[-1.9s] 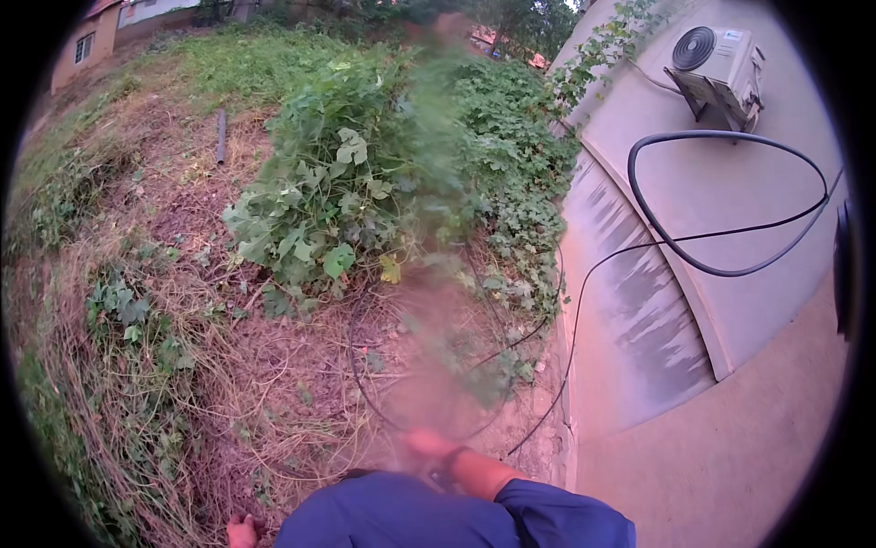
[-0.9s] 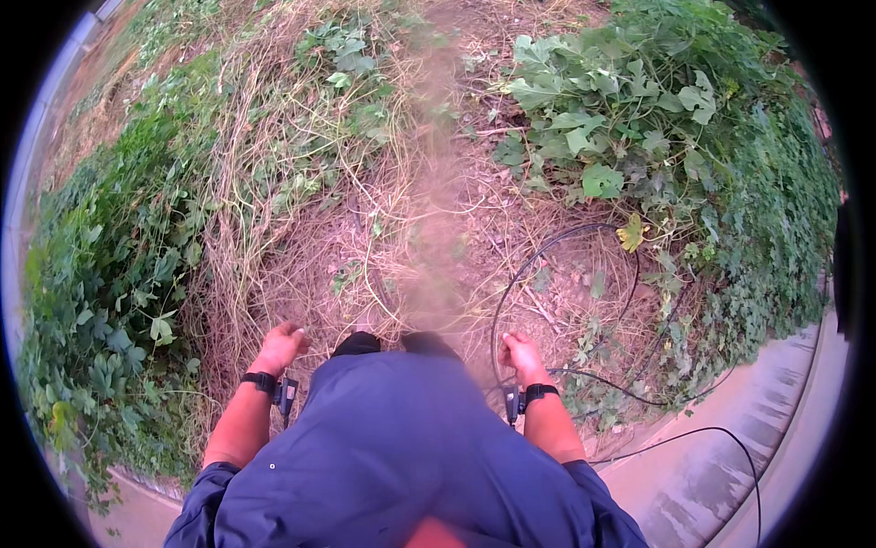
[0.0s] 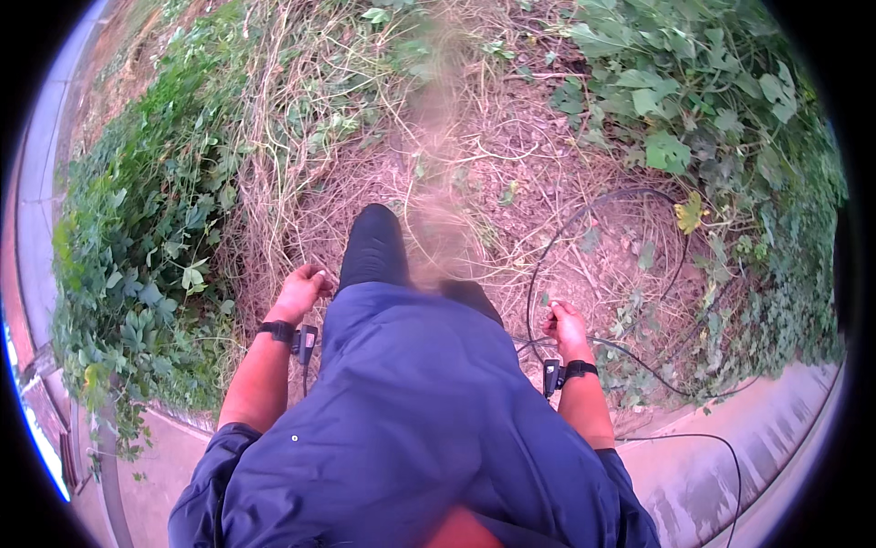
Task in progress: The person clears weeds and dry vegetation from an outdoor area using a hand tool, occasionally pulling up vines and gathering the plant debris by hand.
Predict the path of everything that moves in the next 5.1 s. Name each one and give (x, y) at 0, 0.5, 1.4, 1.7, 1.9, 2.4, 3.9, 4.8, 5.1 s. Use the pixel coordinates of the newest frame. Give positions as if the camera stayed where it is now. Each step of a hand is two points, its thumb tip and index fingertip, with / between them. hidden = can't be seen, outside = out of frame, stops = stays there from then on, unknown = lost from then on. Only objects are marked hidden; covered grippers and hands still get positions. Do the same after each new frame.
long-handled sickle: hidden hidden (403, 150) (403, 150) (403, 150) (403, 150) (360, 173) (264, 178) (254, 175)
long vine stems with small leaves: hidden (441, 152) (441, 152) (438, 156) (416, 167) (442, 195) (443, 212) (409, 134) (383, 37)
left hand: (323, 273)/(327, 274) (321, 229)/(323, 231) (333, 216)/(333, 217) (345, 205)/(345, 207) (344, 210)/(344, 212) (365, 194)/(362, 194) (355, 206)/(350, 206) (266, 245)/(265, 255) (265, 248)/(268, 258)
right hand: (554, 305)/(550, 304) (503, 274)/(501, 276) (441, 172)/(453, 162) (432, 167)/(441, 167) (414, 182)/(423, 188) (455, 215)/(465, 220) (460, 233)/(469, 232) (447, 164)/(459, 158) (423, 56)/(436, 49)

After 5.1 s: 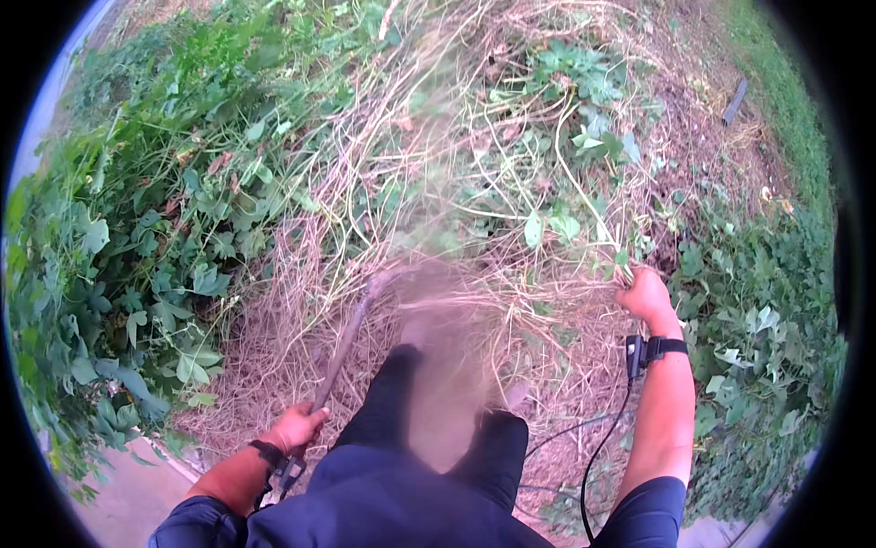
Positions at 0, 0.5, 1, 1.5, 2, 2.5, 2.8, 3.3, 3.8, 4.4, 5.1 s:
long-handled sickle: (349, 336) (394, 399) (442, 478) (417, 500) (447, 499) (527, 530) (544, 511) (531, 451) (550, 436) (611, 432) (578, 436)
long black cable: (568, 429) (568, 429) (568, 429) (568, 429) (568, 429) (568, 429) (568, 429) (568, 429) (550, 457) outside outside
long vine stems with small leaves: (602, 240) (595, 272) (616, 336) hidden hidden hidden hidden hidden hidden hidden hidden
left hand: (327, 412)/(326, 421) (381, 449)/(379, 457) (410, 494)/(408, 500) (389, 502)/(390, 509) (418, 482)/(413, 488) (441, 544)/(436, 540) (462, 528)/(454, 528) (450, 476)/(445, 479) (474, 474)/(466, 475) (563, 460)/(554, 459) (527, 466)/(517, 467)
right hand: (620, 292)/(629, 284) (600, 335)/(615, 316) (624, 389)/(644, 366) (549, 492)/(553, 482) (525, 515)/(527, 509) (527, 529)/(526, 525) (515, 526)/(513, 522) (540, 462)/(545, 456) (554, 448)/(549, 449) outside outside

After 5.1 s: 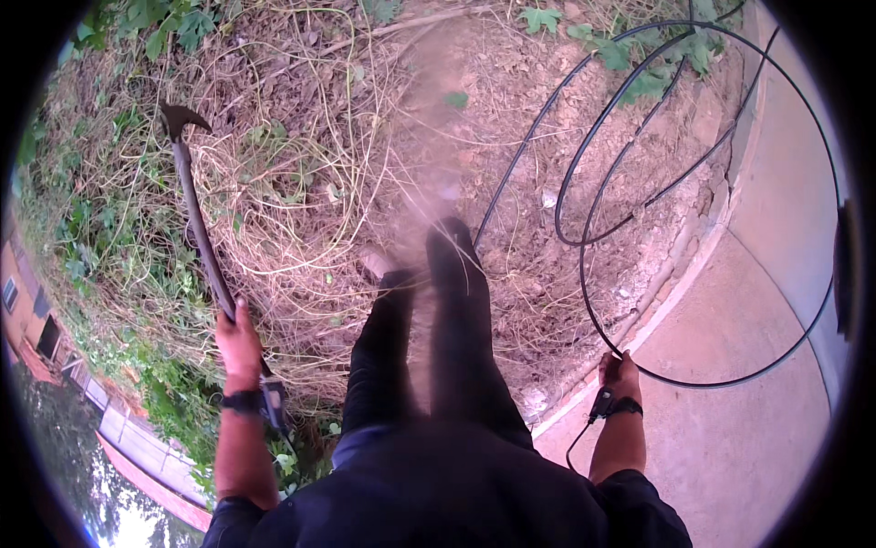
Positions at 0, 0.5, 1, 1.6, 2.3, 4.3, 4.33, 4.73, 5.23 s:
long-handled sickle: (196, 219) (99, 226) (162, 307) (296, 119) (207, 261) (242, 359) (241, 360) (231, 366) (284, 377)
long black cable: (620, 356) (586, 296) (554, 229) (590, 246) (598, 264) (531, 98) stops
left hand: (240, 307)/(244, 320) (159, 296)/(166, 308) (217, 373)/(220, 386) (266, 226)/(248, 231) (200, 344)/(193, 358) (274, 403)/(285, 400) (274, 404)/(285, 401) (278, 409)/(294, 418) (344, 448)/(361, 455)
right hand: (626, 350)/(608, 357) (584, 294)/(567, 304) (541, 232)/(525, 233) (590, 238)/(576, 229) (606, 257)/(592, 246) (455, 327)/(461, 290) (457, 322)/(463, 284) (486, 152)/(487, 153) outside

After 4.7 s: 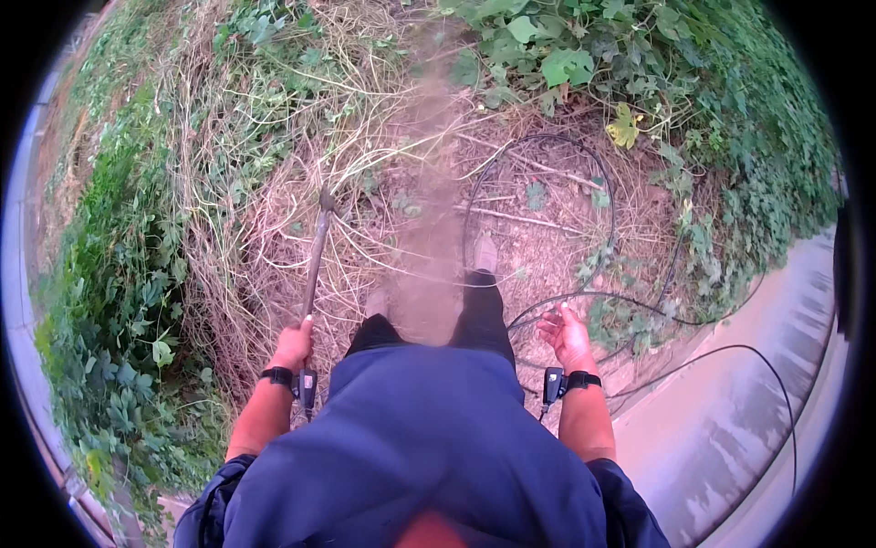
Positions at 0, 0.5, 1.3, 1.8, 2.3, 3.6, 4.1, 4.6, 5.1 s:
long-handled sickle: (316, 258) (339, 304) (334, 326) (365, 283) (341, 247) (258, 254) (283, 380) (332, 388) (343, 387)
curved pale green vine stem: (383, 153) (383, 153) (455, 219) (484, 227) (490, 227) (404, 280) (334, 106) hidden hidden
left hand: (311, 316)/(312, 333) (345, 381)/(341, 398) (329, 408)/(324, 418) (298, 361)/(283, 361) (290, 343)/(276, 345) (282, 351)/(291, 369) (318, 429)/(332, 440) (373, 427)/(384, 434) (368, 393)/(374, 397)
right hand: (565, 303)/(557, 304) (568, 216)/(574, 207) (510, 192)/(522, 198) (535, 211)/(545, 232) (557, 218)/(558, 236) (425, 274)/(427, 285) (265, 125)/(284, 137) (281, 31)/(291, 30) (613, 189)/(619, 196)

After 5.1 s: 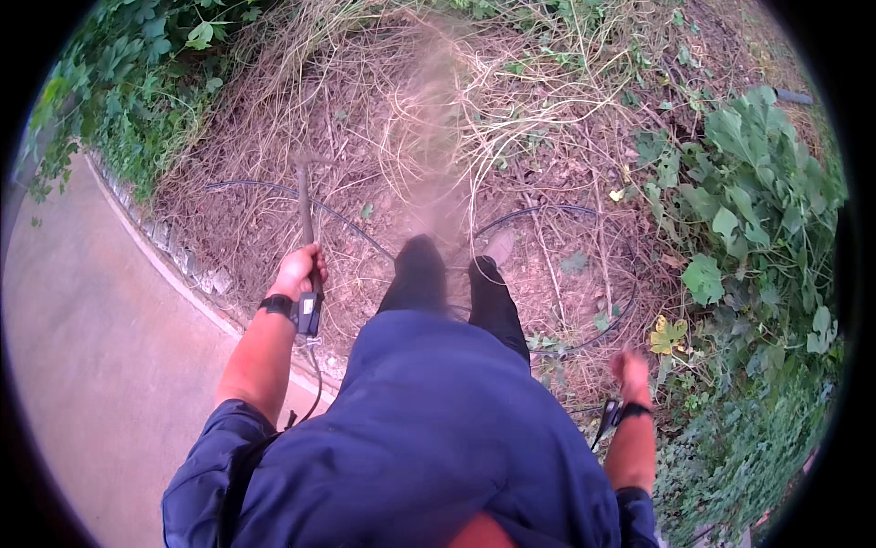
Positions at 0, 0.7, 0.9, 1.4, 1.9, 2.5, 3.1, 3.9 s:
long-handled sickle: (307, 219) (453, 175) (466, 162) (425, 133) (369, 129) (451, 78) (477, 6) (379, 92)
bundle of dry vines and stalks: (472, 130) (492, 120) (534, 110) (487, 58) (381, 10) outside outside (309, 9)
left hand: (319, 245)/(320, 255) (449, 195)/(451, 195) (466, 168)/(460, 173) (424, 131)/(414, 138) (375, 142)/(365, 151) (452, 92)/(449, 90) (530, 35)/(531, 39) (406, 160)/(398, 165)
right hand: (625, 348)/(620, 354) (557, 394)/(554, 395) (560, 384)/(555, 384) (589, 341)/(585, 339) (618, 223)/(614, 223) (657, 169)/(651, 172) (662, 118)/(656, 124) (524, 124)/(524, 90)

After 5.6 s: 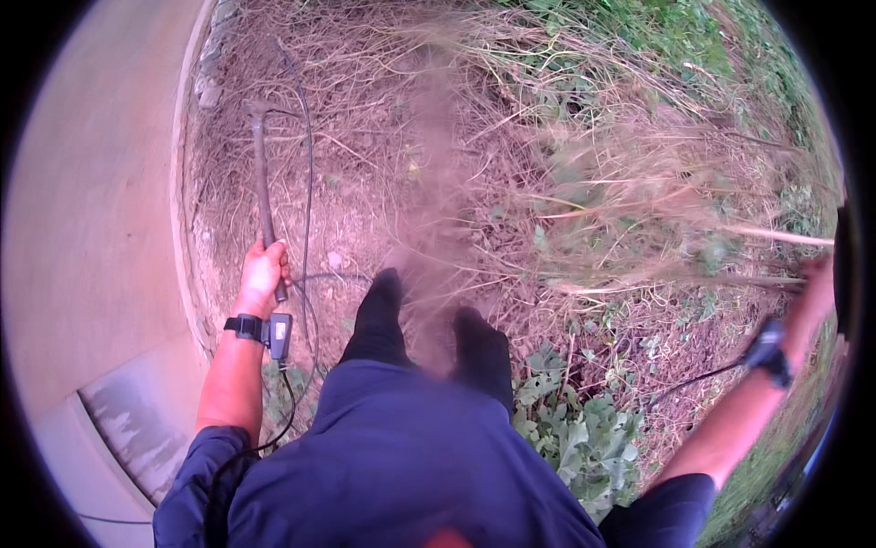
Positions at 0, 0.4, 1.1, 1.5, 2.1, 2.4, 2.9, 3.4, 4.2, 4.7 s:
long-handled sickle: (263, 185) (284, 269) (304, 266) (309, 266) (322, 248) (345, 236) (290, 251) (343, 249) (429, 249) (342, 296)
bundle of dry vines and stalks: (671, 226) (701, 241) hidden hidden hidden hidden hidden hidden hidden hidden
tangle of thin dry vines: hidden hidden (443, 223) (443, 223) (395, 209) (376, 197) (510, 243) (540, 271) (545, 267) (550, 270)
left hand: (284, 243)/(282, 248) (303, 313)/(303, 318) (307, 314)/(304, 318) (299, 315)/(293, 319) (311, 306)/(307, 310) (337, 280)/(333, 284) (291, 300)/(289, 303) (327, 309)/(322, 313) (404, 300)/(401, 305) (294, 363)/(292, 361)
right hand: (826, 251)/(804, 259) (820, 251)/(825, 261) (413, 247)/(435, 208) (384, 257)/(410, 235) (385, 234)/(392, 243) (371, 223)/(373, 231) (554, 236)/(550, 251) (566, 298)/(560, 310) (581, 269)/(574, 282) (606, 239)/(596, 255)

